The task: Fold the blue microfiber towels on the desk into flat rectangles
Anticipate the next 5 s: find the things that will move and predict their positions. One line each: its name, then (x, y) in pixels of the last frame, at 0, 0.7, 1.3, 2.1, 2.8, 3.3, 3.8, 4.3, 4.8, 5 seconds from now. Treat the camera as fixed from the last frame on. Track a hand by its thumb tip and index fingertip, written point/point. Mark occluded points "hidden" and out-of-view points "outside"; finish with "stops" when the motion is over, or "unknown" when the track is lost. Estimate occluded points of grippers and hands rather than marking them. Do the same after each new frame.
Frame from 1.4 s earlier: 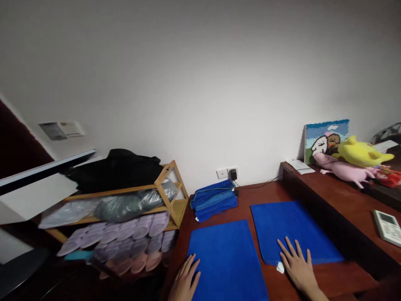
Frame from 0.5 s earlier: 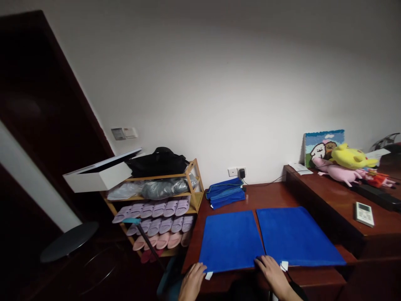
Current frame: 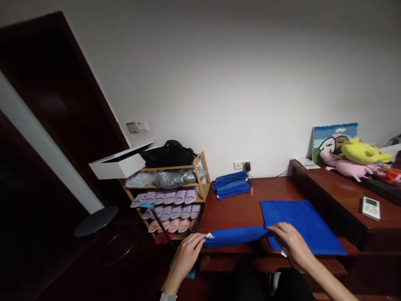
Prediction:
blue microfiber towel: (236, 237) (294, 249) (292, 206) (295, 221) (296, 221) (287, 201) (282, 188) stops
blue microfiber towel: (233, 190) (233, 190) (233, 190) (233, 190) (233, 190) (233, 190) (233, 190) (232, 190) (234, 202) (241, 212)
left hand: (203, 240)/(207, 237) (250, 210)/(253, 211) (270, 215)/(273, 217) (272, 242)/(278, 244) (228, 220)/(227, 215) (226, 221)/(224, 215) (224, 223)/(224, 216) stops
right hand: (277, 235)/(267, 229) (323, 207)/(319, 206) (335, 215)/(328, 213) (337, 248)/(331, 244) (284, 228)/(285, 218) (279, 206)/(280, 199) (277, 192)/(278, 187) (236, 198)/(233, 194) (230, 220)/(228, 214) (241, 238)/(235, 230)

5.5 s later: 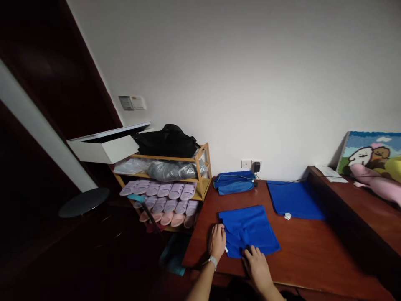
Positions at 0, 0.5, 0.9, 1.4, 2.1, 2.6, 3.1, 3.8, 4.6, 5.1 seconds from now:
blue microfiber towel: (248, 231) (254, 243) (256, 249) (255, 253) (283, 299) outside (287, 280) (269, 244) (269, 250) (265, 246)
left hand: (222, 231)/(226, 230) (234, 276)/(239, 272) (227, 273)/(227, 277) (237, 277)/(234, 276) (196, 259)/(198, 254) (161, 287)/(163, 275) unknown
right hand: (247, 258)/(243, 252) (252, 267)/(250, 266) (239, 265)/(237, 261) (243, 263)/(240, 267) (354, 253)/(345, 251) unknown

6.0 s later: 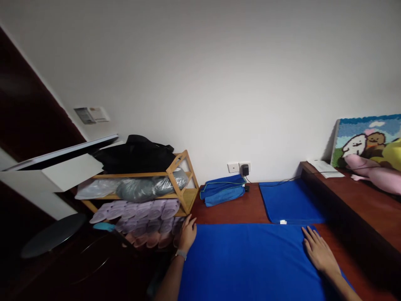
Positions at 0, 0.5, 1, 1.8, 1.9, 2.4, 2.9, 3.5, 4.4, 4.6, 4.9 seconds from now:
blue microfiber towel: (257, 263) (259, 265) (266, 267) (258, 261) (260, 262) (261, 263) (263, 265) (262, 268) (262, 270) (263, 271) (258, 271)
left hand: (197, 223)/(199, 219) (205, 236)/(203, 224) stops
right hand: (305, 240)/(304, 228) (307, 241)/(307, 229) (236, 240)/(235, 226) (306, 236)/(305, 224) (306, 237)/(305, 224) (295, 234)/(296, 223) (241, 239)/(242, 226) (311, 239)/(311, 226) (284, 240)/(284, 227) (315, 240)/(315, 227) (317, 261)/(314, 244)

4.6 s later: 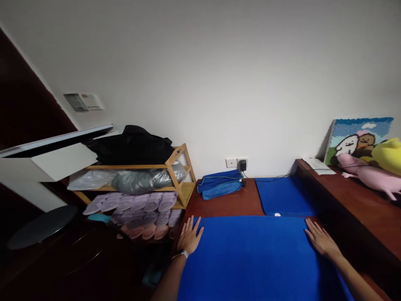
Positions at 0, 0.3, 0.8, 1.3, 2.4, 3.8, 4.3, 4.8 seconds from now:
left hand: (203, 226)/(200, 216) (202, 238)/(202, 226) (198, 273)/(199, 254) (197, 272)/(198, 253) (205, 222)/(202, 213) (205, 223)/(202, 213) (197, 223)/(196, 214) (198, 245)/(199, 231)
right hand: (306, 230)/(306, 219) (306, 249)/(304, 234) (215, 272)/(220, 250) (314, 268)/(311, 251) (260, 229)/(260, 217) (296, 231)/(297, 220) (303, 230)/(303, 219) (217, 240)/(219, 225)

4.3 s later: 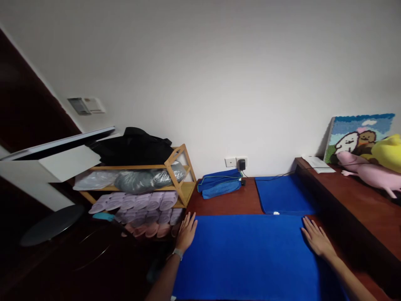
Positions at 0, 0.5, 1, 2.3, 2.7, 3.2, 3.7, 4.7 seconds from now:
blue microfiber towel: (252, 257) (256, 257) (256, 256) (247, 251) (245, 254) (233, 265) (212, 267) (204, 268)
left hand: (196, 223)/(195, 214) (197, 245)/(198, 231) (197, 244)/(197, 231) unknown
right hand: (302, 230)/(302, 219) (215, 240)/(217, 225) (275, 234)/(277, 221) (308, 222)/(303, 217) (308, 219)/(305, 217) (255, 203)/(251, 202) (196, 215)/(192, 216) (201, 217)/(202, 215)

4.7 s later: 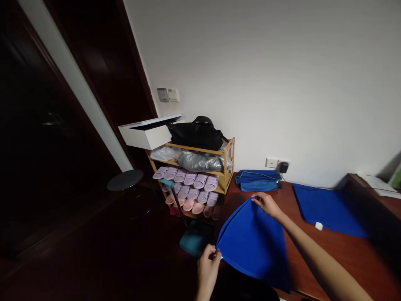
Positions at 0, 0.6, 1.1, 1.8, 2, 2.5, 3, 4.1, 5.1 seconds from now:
blue microfiber towel: (257, 241) (309, 268) (342, 277) outside outside outside outside (278, 247) (268, 233)
left hand: (220, 247)/(217, 256) (256, 223)/(247, 211) (271, 221)/(264, 214) (287, 243)/(278, 230) (286, 242)/(279, 231) (280, 253)/(273, 242) (286, 294)/(274, 276) (247, 208)/(249, 209) (233, 248)/(237, 249)
right hand: (252, 200)/(251, 198) (376, 228)/(360, 220) outside outside outside outside outside (293, 208)/(292, 210) (295, 251)/(292, 236)

